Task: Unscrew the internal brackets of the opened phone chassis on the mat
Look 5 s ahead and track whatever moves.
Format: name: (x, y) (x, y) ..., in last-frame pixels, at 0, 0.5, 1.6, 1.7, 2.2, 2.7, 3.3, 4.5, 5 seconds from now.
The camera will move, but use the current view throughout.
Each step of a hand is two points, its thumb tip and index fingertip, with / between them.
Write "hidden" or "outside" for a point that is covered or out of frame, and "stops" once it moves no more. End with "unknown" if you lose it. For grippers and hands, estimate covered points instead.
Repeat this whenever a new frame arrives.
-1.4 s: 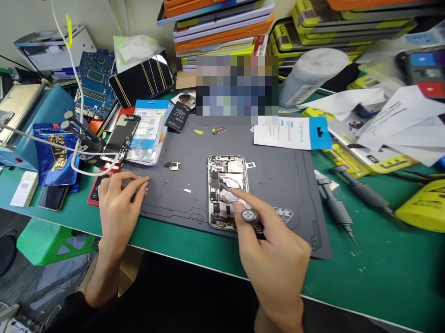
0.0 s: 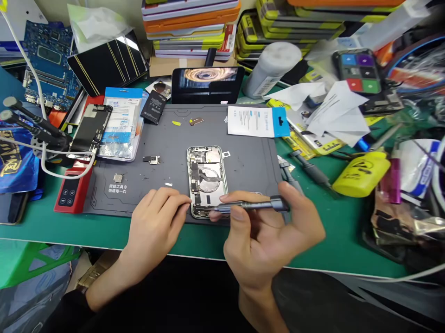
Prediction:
dark precision screwdriver: (250, 205) (236, 213) hidden hidden (203, 209) (211, 207) (218, 211) (236, 206) (217, 210)
right hand: (226, 208)/(278, 185) (218, 214)/(249, 192) (192, 204)/(183, 199) (193, 210)/(182, 203) (204, 212)/(201, 196) (215, 214)/(226, 196) (212, 219)/(238, 198) (222, 207)/(260, 189) (217, 214)/(227, 202)

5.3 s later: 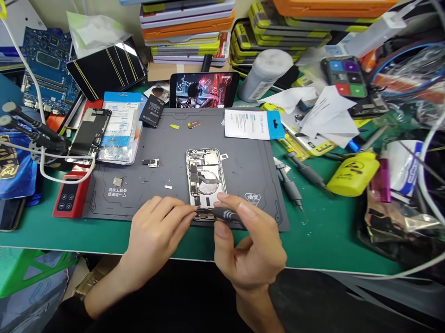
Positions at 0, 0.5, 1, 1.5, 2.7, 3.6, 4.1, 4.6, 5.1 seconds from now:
dark precision screwdriver: (224, 214) (219, 214) (221, 213) (222, 213) (247, 210) (291, 193) (300, 187) stops
gray Phillips screwdriver: (309, 173) (309, 173) (309, 173) (309, 173) (309, 173) (309, 173) (304, 164) (334, 172) (343, 171)
left hand: (190, 214)/(195, 211) (190, 213)/(195, 211) (190, 213)/(195, 210) (190, 213)/(195, 210) (189, 213)/(196, 208) (182, 209)/(185, 218) (186, 211)/(190, 213) stops
right hand: (219, 219)/(240, 204) (229, 221)/(241, 207) (224, 215)/(241, 202) (228, 218)/(245, 207) (229, 214)/(279, 190) (276, 195)/(285, 179) (311, 171)/(304, 160) (307, 178)/(317, 170) (317, 183)/(332, 167)

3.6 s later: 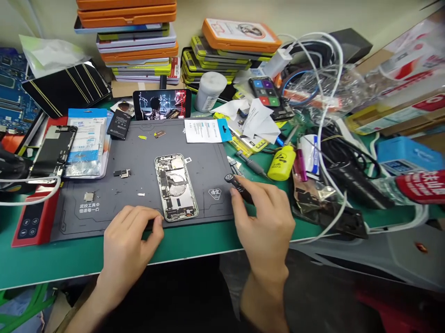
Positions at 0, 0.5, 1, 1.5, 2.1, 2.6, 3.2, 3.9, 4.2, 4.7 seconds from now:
gray Phillips screwdriver: (255, 166) (249, 162) (263, 167) (270, 165) (202, 208) (187, 215) (175, 220) (182, 220) (177, 218) (221, 224)
left hand: (156, 216)/(159, 224) (161, 217)/(164, 218) (161, 218)/(164, 217) (160, 216)/(164, 215) (159, 216)/(162, 217) (157, 216)/(161, 218) (163, 218)/(165, 218) stops
right hand: (232, 191)/(234, 176) (254, 167)/(250, 159) (249, 174)/(255, 166) (257, 177)/(264, 163) (190, 211)/(221, 192) (184, 218)/(195, 200) (177, 220)/(170, 218) (184, 229)/(189, 212) (177, 220)/(189, 207) (204, 222)/(239, 207)

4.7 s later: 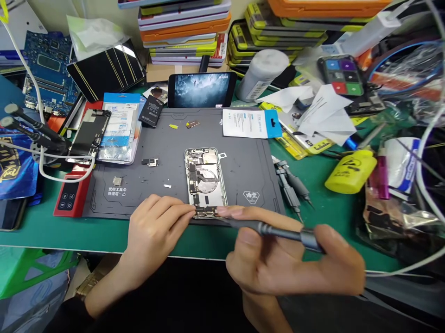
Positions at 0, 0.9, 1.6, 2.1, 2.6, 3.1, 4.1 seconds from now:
gray Phillips screwdriver: (275, 231) (203, 210) (200, 206) (212, 219) (204, 227) (220, 227) (247, 214)
small black oblong bracket: hidden hidden hidden (197, 209) (167, 211) (163, 200) (163, 210)
left hand: (189, 211)/(192, 209) (179, 205)/(179, 219) (181, 205)/(180, 219) (181, 207)/(179, 221) (162, 213)/(165, 214) (158, 205)/(165, 198) (162, 213)/(165, 204)
right hand: (239, 224)/(308, 216) (203, 204)/(200, 208) (203, 205)/(199, 208) (207, 212)/(204, 204) (199, 214)/(193, 214) (211, 212)/(205, 199) (235, 202)/(234, 191)

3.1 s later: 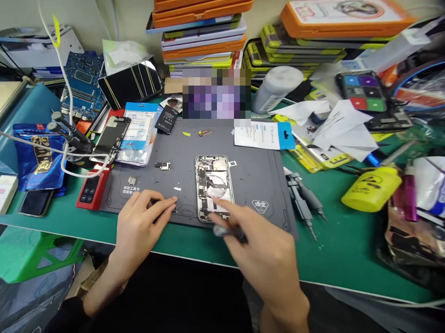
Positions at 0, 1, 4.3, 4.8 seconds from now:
gray Phillips screwdriver: (228, 230) (256, 222) (315, 210) (291, 206)
small black oblong bracket: (174, 201) (173, 210) (165, 194) (162, 196)
right hand: (219, 215)/(214, 202) (244, 208)/(243, 198) (290, 213)/(329, 168) (254, 211)/(309, 187)

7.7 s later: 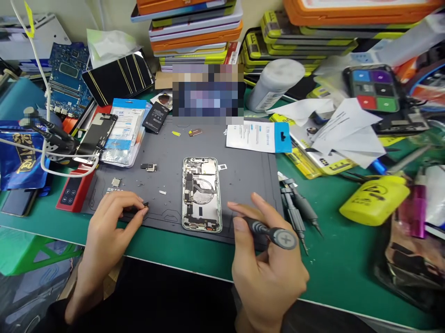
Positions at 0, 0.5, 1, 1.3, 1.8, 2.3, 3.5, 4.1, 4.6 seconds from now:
gray Phillips screwdriver: (270, 232) (266, 233) (267, 233) (264, 233) (260, 235) (233, 291) (205, 247) (203, 247) (199, 248)
small black oblong bracket: (145, 205) (158, 219) (170, 223) (187, 220) (195, 220) (195, 222) hidden hidden hidden
left hand: (140, 207)/(142, 209) (156, 222)/(159, 214) (165, 222)/(170, 218) (184, 219)/(187, 214) (194, 221)/(194, 214) (174, 231)/(186, 222) (176, 232)/(189, 225) (177, 233)/(189, 226) (180, 235)/(189, 226)
right hand: (232, 219)/(251, 194) (231, 220)/(248, 196) (231, 221)/(251, 195) (231, 221)/(251, 195) (229, 223)/(250, 196) (222, 242)/(207, 231) (208, 224)/(197, 216) (211, 225)/(198, 219) (204, 227)/(197, 218)

